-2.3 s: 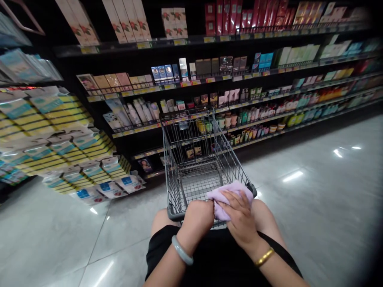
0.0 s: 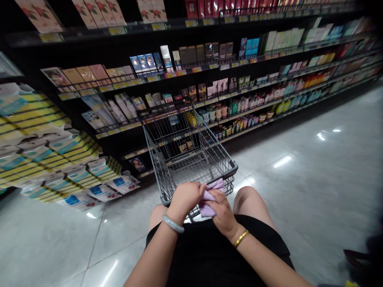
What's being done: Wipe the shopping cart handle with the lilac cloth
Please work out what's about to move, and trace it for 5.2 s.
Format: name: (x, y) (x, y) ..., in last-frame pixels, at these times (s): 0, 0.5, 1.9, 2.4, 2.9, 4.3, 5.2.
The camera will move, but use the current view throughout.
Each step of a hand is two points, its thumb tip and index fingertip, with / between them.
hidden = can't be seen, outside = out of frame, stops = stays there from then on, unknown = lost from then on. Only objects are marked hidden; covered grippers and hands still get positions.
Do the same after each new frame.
lilac cloth: (212, 196) (208, 205) (214, 199) (221, 191) (225, 188) (208, 193) (199, 202)
left hand: (207, 185)/(198, 192) (207, 185)/(198, 192) (206, 186)/(198, 192) (206, 186)/(198, 192) (206, 186)/(197, 192) (195, 189)/(191, 197) (185, 194)/(183, 201)
right hand: (214, 209)/(203, 203) (212, 214)/(201, 210) (219, 208)/(209, 203) (225, 199)/(217, 194) (230, 196)/(222, 192) (211, 205)/(200, 203) (201, 216)/(192, 217)

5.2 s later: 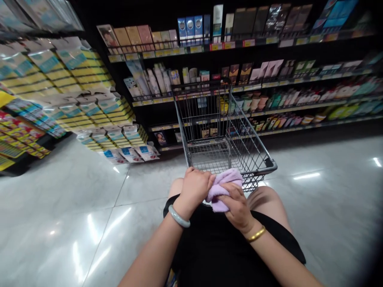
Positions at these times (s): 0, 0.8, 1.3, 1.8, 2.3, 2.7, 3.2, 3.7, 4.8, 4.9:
lilac cloth: (224, 187) (214, 194) (211, 196) (209, 201) (210, 200) (213, 200) (221, 191) (232, 180) (246, 191) (256, 192)
left hand: (215, 177)/(209, 182) (208, 180)/(206, 184) (203, 179)/(209, 179) (203, 181)/(208, 178) (203, 181)/(209, 178) (204, 181)/(210, 178) (205, 181)/(211, 178) (215, 184)/(217, 185) (230, 175)/(224, 186) (230, 177)/(224, 184)
right hand: (225, 201)/(215, 198) (215, 205)/(205, 204) (213, 202)/(202, 199) (214, 208)/(203, 205) (216, 210)/(204, 207) (221, 209)/(208, 205) (225, 197)/(217, 191) (233, 190)/(223, 181) (243, 205)/(231, 194) (250, 205)/(242, 193)

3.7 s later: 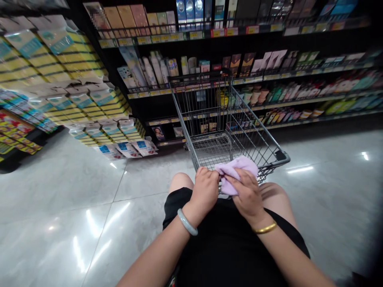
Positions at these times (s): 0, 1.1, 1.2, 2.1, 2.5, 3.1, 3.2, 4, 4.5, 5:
metal wire shopping cart: (218, 136) (223, 136) (221, 136) (213, 135) (204, 135) (193, 137) stops
lilac cloth: (236, 173) (252, 184) (262, 185) (272, 180) (270, 175) (258, 158) (239, 156) (230, 164) (229, 171) (239, 169)
left hand: (218, 177)/(220, 179) (233, 168)/(227, 179) (234, 170)/(228, 178) (239, 170)/(227, 169) (238, 167)/(232, 163) (224, 156)/(218, 159) (220, 155)/(218, 157) (222, 154)/(218, 155) (224, 159)/(218, 154) (224, 160)/(219, 153)
right hand: (237, 183)/(226, 174) (248, 198)/(236, 188) (255, 198)/(247, 186) (261, 190)/(253, 180) (264, 187)/(256, 172) (251, 171)/(245, 154) (243, 169)/(235, 153) (230, 173)/(221, 166) (234, 176)/(224, 168) (242, 177)/(233, 167)

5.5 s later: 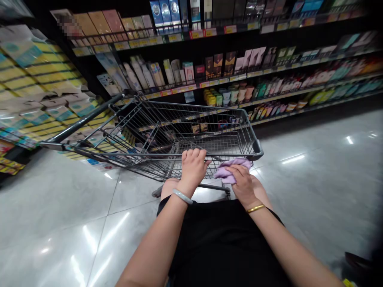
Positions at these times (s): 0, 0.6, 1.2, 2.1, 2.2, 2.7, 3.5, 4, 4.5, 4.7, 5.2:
lilac cloth: (232, 169) (217, 169) (205, 163) (194, 167) (195, 170) (199, 174) (185, 170) (182, 168) (183, 166) (185, 171) (187, 168)
left hand: (210, 161)/(206, 154) (207, 158)/(205, 154) (185, 156)/(186, 152) (184, 159)/(183, 151) (184, 159)/(183, 151) (184, 160)/(183, 151) (172, 164)/(169, 150) (170, 161)/(169, 150) (171, 155)/(170, 153) stops
right hand: (236, 178)/(227, 168) (221, 176)/(211, 167) (203, 174)/(197, 167) (194, 175)/(186, 169) (195, 176)/(188, 171) (202, 177)/(194, 171) (188, 174)/(180, 169) (182, 172)/(177, 173) (180, 171)/(173, 167) (183, 174)/(176, 170) (189, 173)/(178, 166)

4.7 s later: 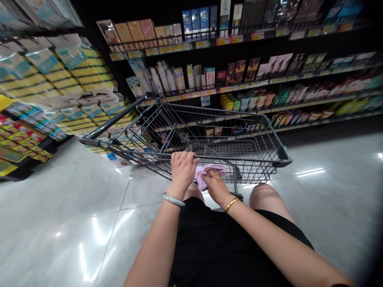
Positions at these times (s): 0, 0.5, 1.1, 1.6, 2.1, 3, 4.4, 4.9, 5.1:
lilac cloth: (208, 175) (211, 173) (212, 175) (213, 174) (213, 170) (222, 166) (240, 158) (221, 156) (246, 157)
right hand: (206, 179)/(198, 174) (212, 178)/(201, 170) (218, 180)/(206, 174) (213, 177)/(202, 171) (213, 175)/(202, 168) (227, 176)/(215, 167) (238, 168)/(228, 155) (223, 168)/(212, 156) (238, 166)/(231, 153)

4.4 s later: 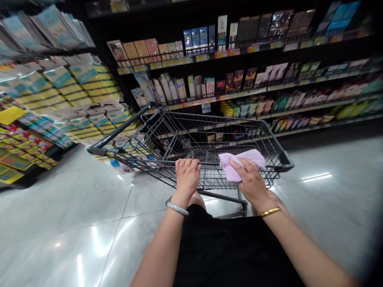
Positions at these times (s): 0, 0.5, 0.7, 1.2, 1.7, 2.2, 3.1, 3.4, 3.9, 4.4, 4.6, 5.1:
metal wire shopping cart: (202, 150) (203, 149) (201, 149) (200, 149) (201, 149) (202, 149) (202, 149) (201, 147) (204, 145) (204, 144) (205, 143) (208, 144)
lilac cloth: (241, 164) (223, 162) (247, 162) (251, 165) (253, 163) (236, 165) (225, 164) (237, 161) (223, 156) (221, 155) (220, 156) (224, 156)
left hand: (199, 165)/(200, 163) (200, 163)/(200, 166) (206, 160)/(205, 165) (217, 161)/(215, 165) (217, 161)/(214, 166) (217, 161)/(214, 166) (217, 162)/(215, 164) (210, 158)/(210, 161) (212, 157)/(211, 160) (204, 156)/(202, 160) (209, 157)/(208, 161) (211, 158)/(207, 162)
right hand: (240, 174)/(230, 161) (226, 174)/(214, 162) (240, 172)/(233, 159) (244, 166)/(243, 155) (244, 165)/(243, 159) (229, 164)/(230, 158) (221, 153)/(226, 158) (235, 153)/(241, 158) (218, 151)/(223, 154) (218, 149)/(222, 154) (215, 151)/(219, 155) (222, 151)/(226, 156)

